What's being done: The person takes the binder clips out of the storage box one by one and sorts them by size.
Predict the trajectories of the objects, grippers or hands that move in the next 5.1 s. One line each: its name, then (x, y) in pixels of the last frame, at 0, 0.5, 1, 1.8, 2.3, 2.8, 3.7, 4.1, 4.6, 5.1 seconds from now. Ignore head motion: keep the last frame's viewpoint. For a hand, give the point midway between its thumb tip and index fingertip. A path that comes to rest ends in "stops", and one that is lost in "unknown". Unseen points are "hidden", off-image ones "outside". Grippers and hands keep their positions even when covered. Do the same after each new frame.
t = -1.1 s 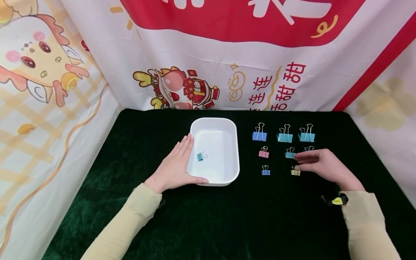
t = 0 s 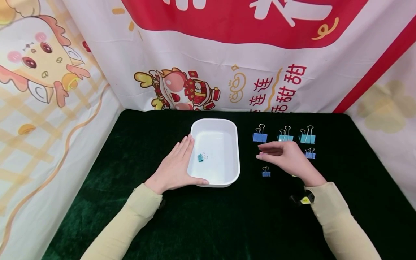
small teal binder clip: (202, 157) (202, 157) (202, 157) (202, 157) (201, 158) (201, 158) (203, 151) (215, 139) (268, 133) (310, 151)
right hand: (255, 152) (233, 149) (212, 148) (200, 151) (200, 154) (201, 156) (201, 147) (214, 136) (265, 129) (309, 147)

